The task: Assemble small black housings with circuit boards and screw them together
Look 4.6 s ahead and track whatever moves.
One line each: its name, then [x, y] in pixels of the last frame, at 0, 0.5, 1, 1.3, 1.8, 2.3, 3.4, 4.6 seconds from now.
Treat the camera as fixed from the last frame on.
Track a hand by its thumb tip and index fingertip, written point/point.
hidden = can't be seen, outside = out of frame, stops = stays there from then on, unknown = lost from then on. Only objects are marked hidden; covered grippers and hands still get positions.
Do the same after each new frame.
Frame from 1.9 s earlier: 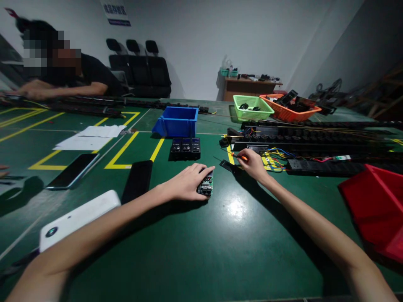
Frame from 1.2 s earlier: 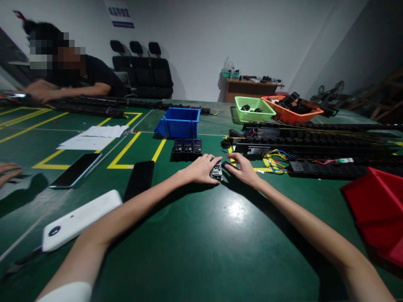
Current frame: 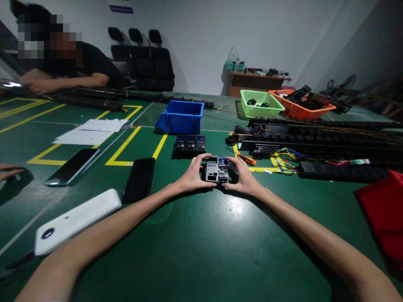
small black plastic housing: [212, 170] [209, 167] [208, 167] [209, 167] [212, 163] [205, 166] [202, 166] [201, 168]
left hand: [216, 186]/[213, 156] [215, 182]/[209, 155] [213, 183]/[209, 153] [214, 184]/[209, 150] [213, 176]/[205, 148] [203, 161]/[213, 159] [204, 161]/[211, 164] [203, 161]/[210, 166]
right hand: [224, 186]/[226, 158] [226, 184]/[231, 159] [227, 184]/[230, 159] [228, 184]/[229, 163] [228, 184]/[234, 159] [227, 190]/[231, 161] [220, 182]/[223, 154] [218, 180]/[224, 153]

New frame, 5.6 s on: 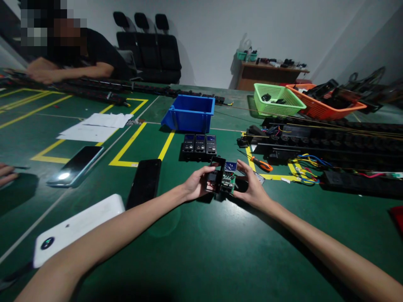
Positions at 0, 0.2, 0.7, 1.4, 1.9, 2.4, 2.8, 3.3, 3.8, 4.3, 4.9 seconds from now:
green circuit board with small display: [229, 179] [228, 179] [229, 180] [228, 176] [224, 176] [219, 175] [220, 177] [220, 176] [220, 176] [220, 173] [218, 177]
small black plastic housing: [215, 176] [216, 176] [216, 178] [216, 174] [217, 177] [233, 169] [239, 177] [237, 180] [234, 180] [238, 178] [229, 182]
left hand: [216, 168]/[223, 166] [216, 169]/[222, 166] [216, 169]/[224, 167] [214, 163]/[224, 162] [215, 167]/[222, 167] [215, 164]/[226, 162] [222, 174]/[226, 161] [222, 172]/[225, 162] [223, 173]/[222, 158] [217, 167]/[220, 157] [214, 163]/[224, 161]
right hand: [231, 191]/[238, 161] [231, 192]/[237, 161] [233, 194]/[236, 161] [229, 201]/[239, 159] [214, 196]/[206, 157] [230, 187]/[236, 160] [237, 196]/[245, 162] [238, 200]/[246, 164] [235, 198]/[241, 162] [237, 197]/[248, 161] [232, 203]/[239, 164]

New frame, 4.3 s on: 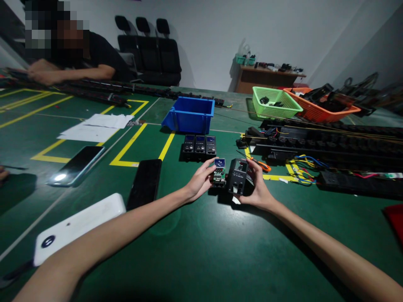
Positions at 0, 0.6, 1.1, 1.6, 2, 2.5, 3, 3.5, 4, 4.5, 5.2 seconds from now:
green circuit board with small display: [219, 173] [218, 177] hidden hidden hidden [227, 179] [230, 178] hidden hidden hidden hidden
small black plastic housing: [237, 177] [229, 181] [227, 182] [227, 182] [226, 182] [227, 180] [230, 179] stops
left hand: [217, 166]/[220, 157] [214, 162]/[224, 161] [216, 165]/[225, 162] [218, 167]/[225, 163] [221, 172]/[226, 164] [226, 185]/[226, 165] [229, 188]/[228, 169] [229, 189]/[228, 175] [232, 196]/[232, 178] [231, 191]/[227, 176] [231, 190]/[228, 176]
right hand: [236, 196]/[247, 161] [231, 202]/[238, 164] [231, 202]/[235, 165] [231, 200]/[235, 164] [229, 198]/[233, 165] [230, 198]/[234, 165] [231, 198]/[239, 165] [231, 189]/[231, 176] stops

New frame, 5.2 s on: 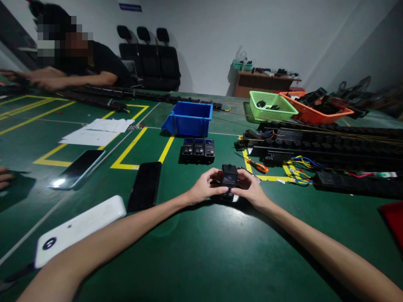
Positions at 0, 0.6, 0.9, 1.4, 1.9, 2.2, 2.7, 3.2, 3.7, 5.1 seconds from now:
left hand: [229, 191]/[226, 177] [228, 193]/[227, 173] [229, 210]/[229, 168] [226, 185]/[225, 178] [223, 179]/[222, 167] [224, 180]/[222, 167] [225, 181]/[223, 169] [228, 189]/[226, 174] [226, 184]/[224, 172] [226, 184]/[224, 171]
right hand: [231, 192]/[232, 177] [231, 192]/[235, 177] [236, 189]/[232, 181] [238, 179]/[239, 163] [238, 177]/[236, 170] [236, 179]/[235, 170] stops

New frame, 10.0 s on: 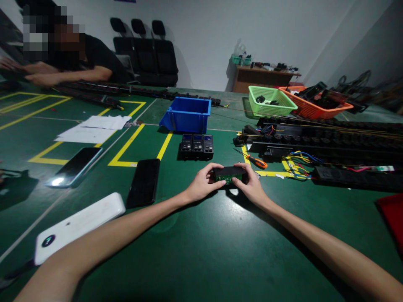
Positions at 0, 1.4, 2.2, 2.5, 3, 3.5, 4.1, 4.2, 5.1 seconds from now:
green circuit board with small display: [228, 179] [228, 179] [228, 179] [228, 179] [228, 179] [228, 179] [228, 177] [228, 177] [227, 168]
left hand: [227, 183]/[223, 169] [226, 183]/[223, 169] [226, 183]/[223, 170] [226, 183]/[224, 169] [226, 182]/[224, 170] [226, 182]/[224, 169] [226, 181]/[223, 167] [226, 181]/[223, 167] [221, 172]/[218, 162]
right hand: [234, 179]/[235, 167] [234, 179]/[235, 167] [233, 178]/[234, 167] [233, 178]/[234, 167] [233, 178]/[235, 167] [234, 179]/[234, 167] [234, 177]/[235, 166] [234, 177]/[235, 166] [245, 168]/[236, 170]

